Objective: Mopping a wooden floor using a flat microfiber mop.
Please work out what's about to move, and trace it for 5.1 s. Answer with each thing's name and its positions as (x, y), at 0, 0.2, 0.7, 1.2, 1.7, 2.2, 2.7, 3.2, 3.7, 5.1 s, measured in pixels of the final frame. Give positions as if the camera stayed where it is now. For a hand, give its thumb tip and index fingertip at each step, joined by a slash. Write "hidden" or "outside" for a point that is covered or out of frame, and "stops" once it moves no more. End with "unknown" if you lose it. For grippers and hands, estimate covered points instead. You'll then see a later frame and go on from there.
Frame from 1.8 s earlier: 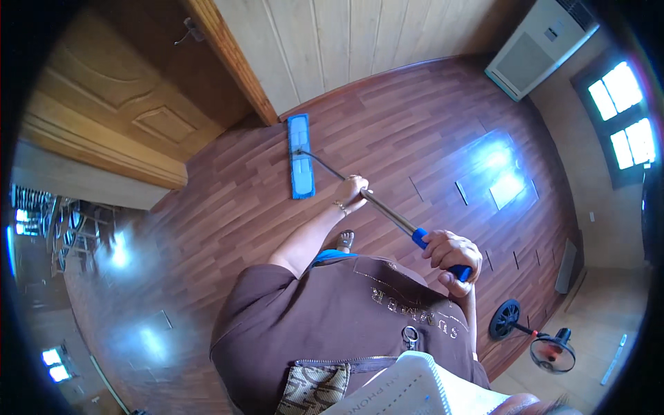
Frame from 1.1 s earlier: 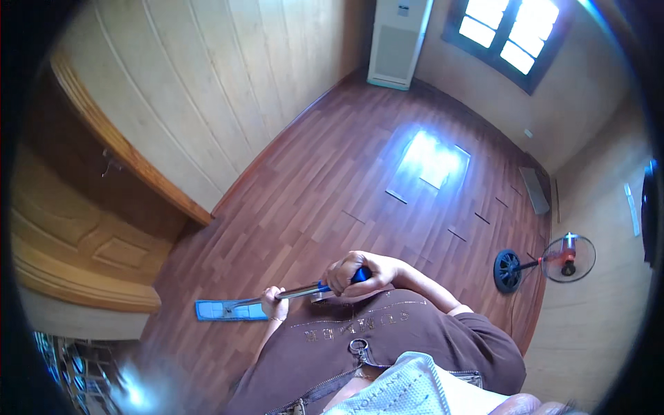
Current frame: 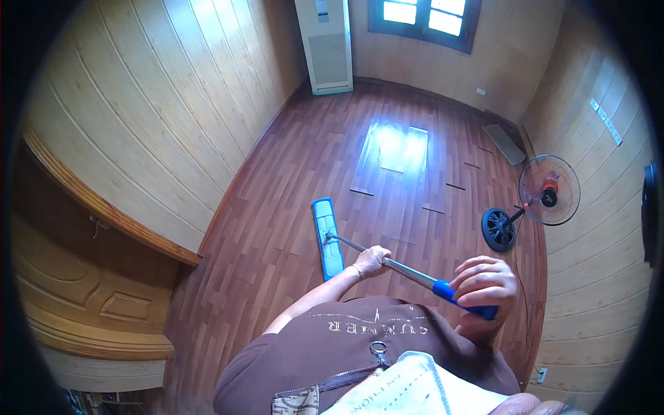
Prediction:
blue flat mop with metal handle: (390, 262) (392, 276) (302, 330) (264, 389) outside (362, 388) (441, 348) (477, 371) (432, 375) outside
left hand: (389, 265)/(387, 263) (387, 278)/(387, 273) (314, 316)/(310, 318) (263, 368)/(266, 372) (296, 396)/(293, 407) (363, 357)/(353, 364) (435, 328)/(426, 322) (466, 353)/(458, 352) (424, 344)/(416, 347) outside
right hand: (456, 326)/(462, 306) (477, 326)/(482, 306) (365, 377)/(370, 367) outside outside outside outside outside outside/(522, 401) outside

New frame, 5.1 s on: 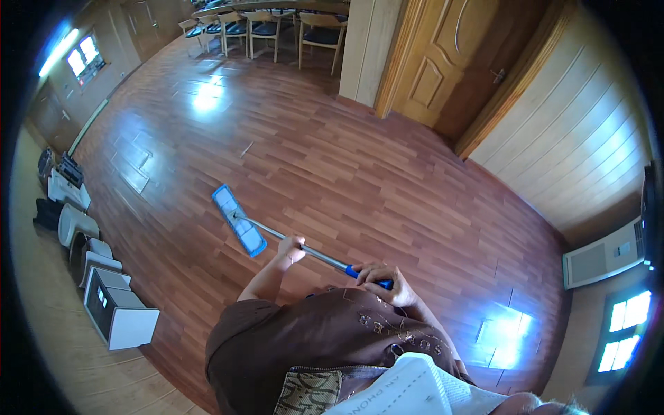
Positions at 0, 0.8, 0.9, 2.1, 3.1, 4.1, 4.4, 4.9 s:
blue flat mop with metal handle: (305, 249) (361, 275) (356, 276) (419, 292) (428, 382) (422, 318) (430, 312) (407, 340)
left hand: (308, 245)/(301, 245) (355, 273)/(357, 270) (346, 279)/(348, 267) (373, 329)/(373, 313) (460, 357)/(460, 352) (398, 402)/(417, 384) (431, 393)/(448, 365) (396, 323)/(395, 319)
right hand: (366, 287)/(365, 286) (345, 327)/(343, 315) (339, 316)/(337, 304) (388, 283)/(390, 282) (409, 370)/(404, 375) (380, 297)/(384, 295) (390, 298)/(400, 276) outside

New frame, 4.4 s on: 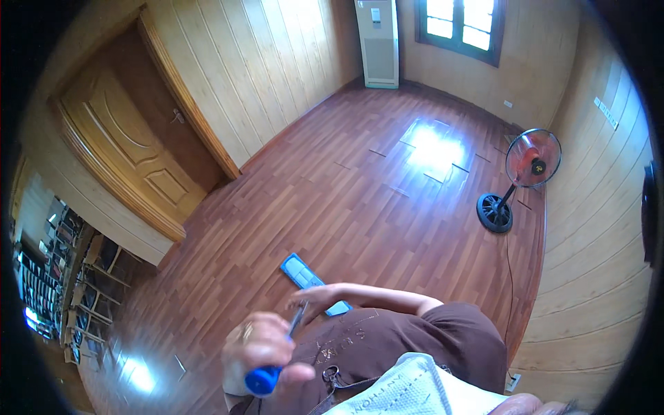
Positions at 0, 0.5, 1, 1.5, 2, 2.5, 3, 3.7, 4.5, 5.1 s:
blue flat mop with metal handle: (300, 311) (333, 330) (338, 355) (274, 396) outside outside outside (470, 344) (487, 361) outside
left hand: (317, 376)/(286, 358) (345, 314)/(341, 314) (362, 327)/(353, 331) (286, 366)/(282, 375) outside outside (340, 400)/(335, 409) (460, 329)/(452, 327) (471, 349)/(468, 346) (411, 385)/(405, 392)
right hand: (306, 324)/(290, 309) (360, 393)/(361, 385) (455, 408)/(447, 384) (329, 409)/(321, 400) outside outside outside outside/(542, 409) (570, 414)/(579, 393) outside

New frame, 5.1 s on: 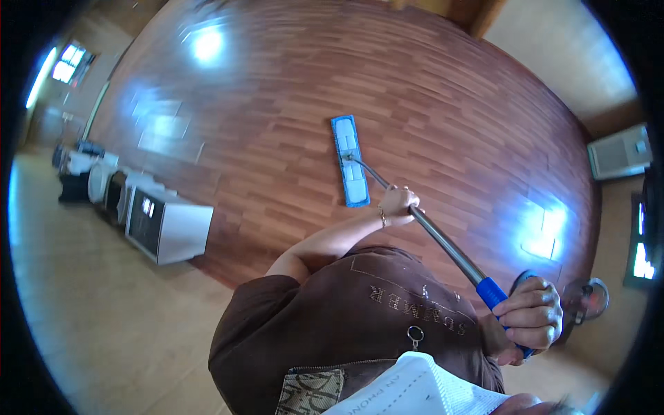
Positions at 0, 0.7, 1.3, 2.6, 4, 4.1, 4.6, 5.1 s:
blue flat mop with metal handle: (414, 211) (318, 249) (290, 272) (353, 256) (440, 230) (448, 243) (450, 282) (490, 277)
left hand: (421, 215)/(409, 213) (332, 229)/(322, 240) (297, 253)/(292, 259) (347, 239)/(339, 205) (360, 234)/(376, 228) (389, 236)/(408, 233) (455, 247)/(464, 246) (489, 277)/(498, 277)
right hand: (497, 371)/(513, 335) (434, 333)/(427, 298) (365, 299)/(371, 288) (355, 291)/(336, 285) (412, 223)/(415, 222) (419, 235)/(422, 234) (429, 265)/(426, 272) (464, 263)/(466, 265)

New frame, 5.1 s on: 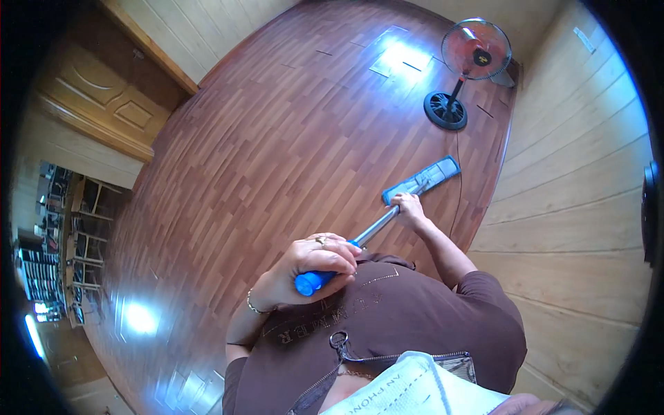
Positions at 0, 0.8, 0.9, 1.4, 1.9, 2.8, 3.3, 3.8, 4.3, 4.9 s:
blue flat mop with metal handle: (394, 211) (287, 261) (279, 270) (263, 232) (320, 163) (324, 122) (263, 176) (269, 271) (257, 252) (266, 141)
left hand: (350, 279)/(351, 273) (353, 336)/(338, 333) (353, 331)/(332, 328) (307, 304)/(275, 296) (287, 226)/(276, 215) (296, 143)/(286, 141) (281, 186)/(264, 198) (339, 223)/(303, 246) (311, 244)/(285, 262) (269, 159)/(260, 160)
right hand: (386, 211)/(390, 209) (292, 270)/(285, 262) (283, 282)/(280, 273) (269, 249)/(271, 243) (333, 174)/(333, 172) (337, 143)/(338, 140) (283, 193)/(282, 190) (301, 282)/(296, 283) (280, 268)/(277, 266) (278, 163)/(275, 159)

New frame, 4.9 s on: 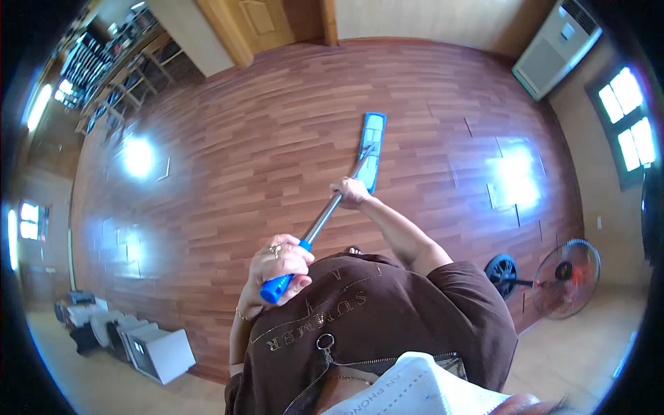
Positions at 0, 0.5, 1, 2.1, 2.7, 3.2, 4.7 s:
blue flat mop with metal handle: (337, 197) (395, 213) (360, 217) (308, 187) (284, 212) (252, 292) (289, 200)
left hand: (314, 280)/(304, 275) (334, 255)/(338, 245) (290, 263)/(291, 256) (329, 182)/(323, 182) (308, 200)/(304, 202) (270, 272)/(270, 279) (322, 194)/(317, 196)
right hand: (337, 201)/(337, 195) (396, 215)/(396, 210) (369, 215)/(371, 213) (321, 233)/(328, 219) (345, 264)/(349, 240) (289, 284)/(286, 274) (347, 295)/(346, 265)

